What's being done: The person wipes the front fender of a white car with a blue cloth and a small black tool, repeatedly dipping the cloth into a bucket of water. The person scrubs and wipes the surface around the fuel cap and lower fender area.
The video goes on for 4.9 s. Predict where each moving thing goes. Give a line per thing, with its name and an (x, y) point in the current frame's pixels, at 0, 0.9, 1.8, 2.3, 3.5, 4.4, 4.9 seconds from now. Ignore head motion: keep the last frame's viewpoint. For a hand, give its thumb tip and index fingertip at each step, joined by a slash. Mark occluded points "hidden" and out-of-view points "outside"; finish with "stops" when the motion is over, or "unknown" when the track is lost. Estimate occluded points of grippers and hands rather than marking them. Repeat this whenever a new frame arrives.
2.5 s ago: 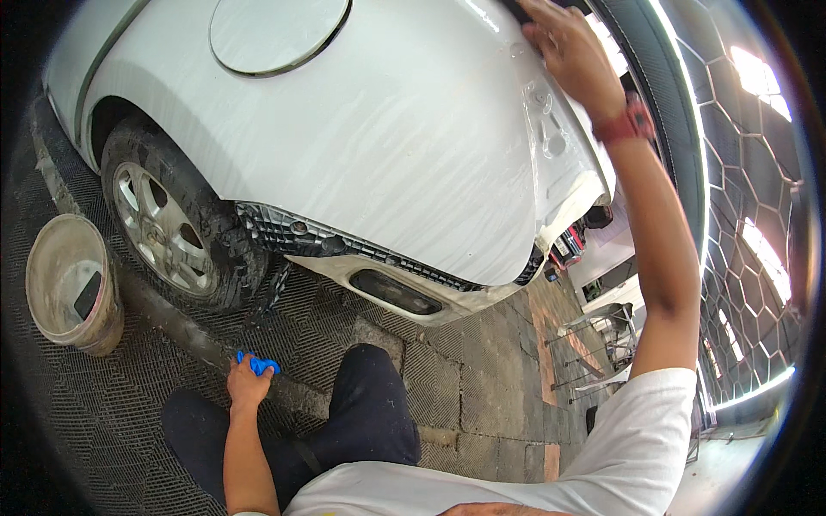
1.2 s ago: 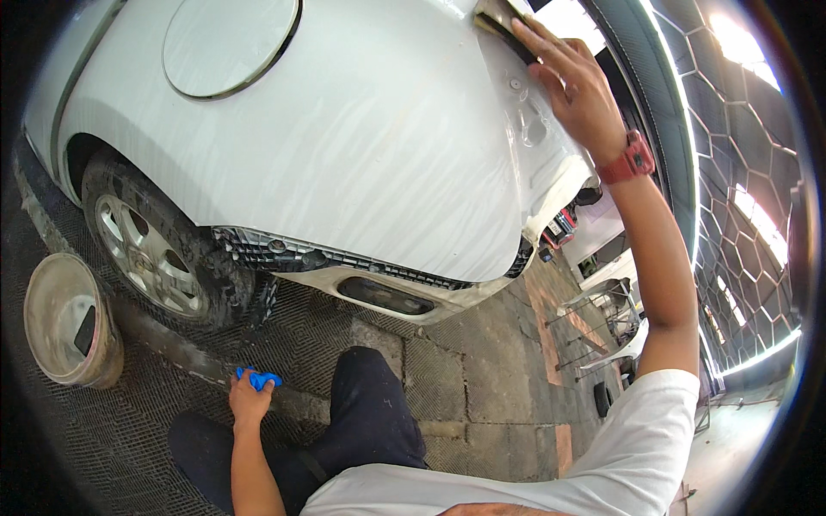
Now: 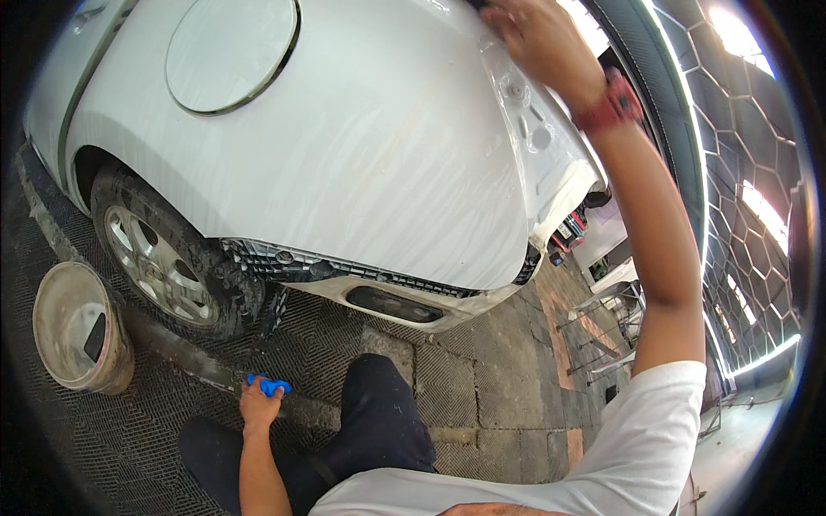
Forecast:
blue cloth: (271, 386) (272, 385) (149, 251) outside (253, 115) (248, 386) (246, 382)
black sanding block with sandpaper: (480, 5) hidden (308, 310) (291, 385) (357, 341) (521, 47) outside
left hand: (281, 392)/(258, 378) (282, 391)/(261, 379) (149, 256)/(130, 240) outside (237, 160)/(259, 105) (251, 388)/(240, 376) (251, 385)/(241, 372)
right hand: (477, 10)/outside outside (328, 350)/(314, 312) (305, 406)/(294, 383) (369, 372)/(358, 338) (541, 83)/(528, 50) (490, 24)/outside

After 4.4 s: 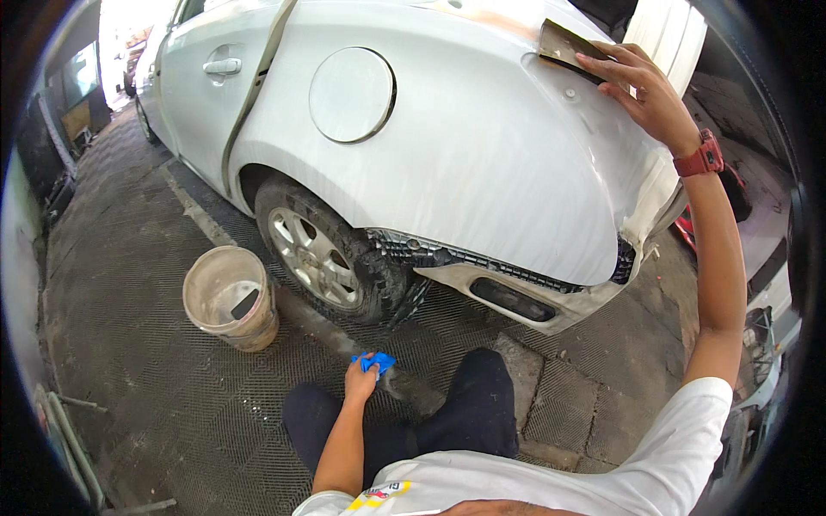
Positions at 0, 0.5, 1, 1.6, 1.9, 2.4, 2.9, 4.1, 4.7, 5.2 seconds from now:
black sanding block with sandpaper: (572, 52) (496, 31) (515, 14) (474, 6) (449, 10) (404, 19) (457, 17) (568, 30) (557, 49) (555, 46)
left hand: (378, 364)/(372, 354) (379, 362)/(373, 350) (377, 361)/(372, 349) (381, 364)/(375, 351) (395, 364)/(388, 350) (383, 364)/(375, 351) (378, 362)/(371, 350) (381, 370)/(375, 358) stops
right hand: (602, 80)/(577, 52) (525, 44)/(482, 21) (551, 37)/(518, 13) (474, 4)/outside outside (406, 5)/outside (468, 16)/(437, 0) (584, 42)/(557, 15) (595, 77)/(562, 46) (592, 71)/(557, 37)

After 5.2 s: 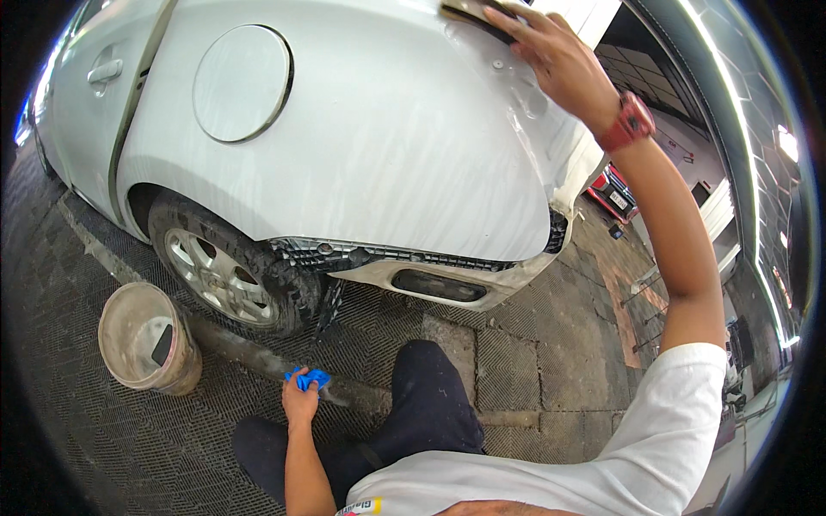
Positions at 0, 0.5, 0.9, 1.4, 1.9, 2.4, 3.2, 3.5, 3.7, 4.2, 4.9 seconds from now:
blue cloth: (311, 379) (313, 378) (311, 378) (317, 377) (309, 378) (312, 378) (300, 372) (207, 355) (179, 355) (182, 370) (222, 414)
black sanding block with sandpaper: (475, 15) (485, 2) outside outside outside outside (510, 1) (482, 88) (454, 169) (368, 373) (311, 375)
dirty plastic bucket: (148, 338) (148, 338) (148, 338) (148, 338) (148, 338) (148, 338) (148, 338) (148, 338) (143, 348) (154, 349) (208, 394)
left hand: (313, 383)/(302, 370) (316, 383)/(306, 370) (317, 381)/(306, 368) (318, 381)/(307, 368) (315, 383)/(303, 371) (316, 382)/(304, 370) (298, 376)/(287, 365) (208, 348)/(191, 354) (179, 359)/(164, 352) (177, 375)/(171, 367) (221, 399)/(216, 388)
right hand: (514, 41)/(479, 6) (489, 7)/outside outside outside outside outside (508, 17)/outside unknown

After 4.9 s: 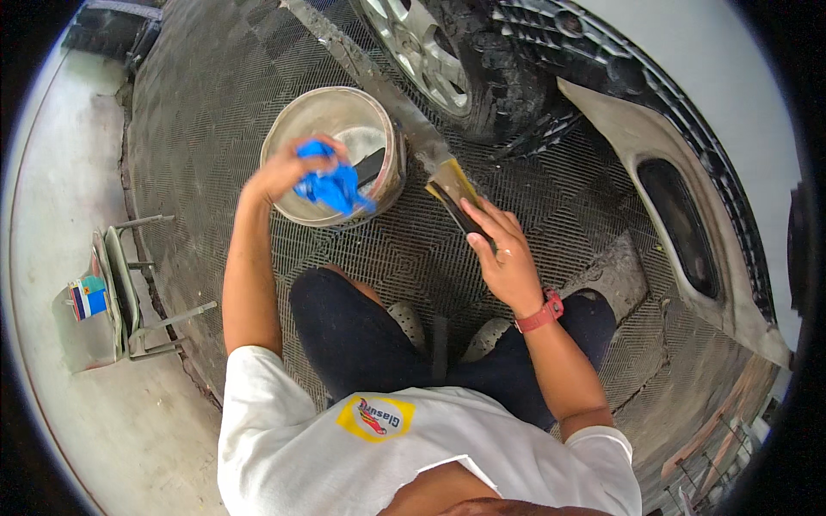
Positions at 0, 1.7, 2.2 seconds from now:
black sanding block with sandpaper: (460, 200) (710, 472) hidden
right hand: (472, 236)/(464, 202) outside/(709, 471) unknown

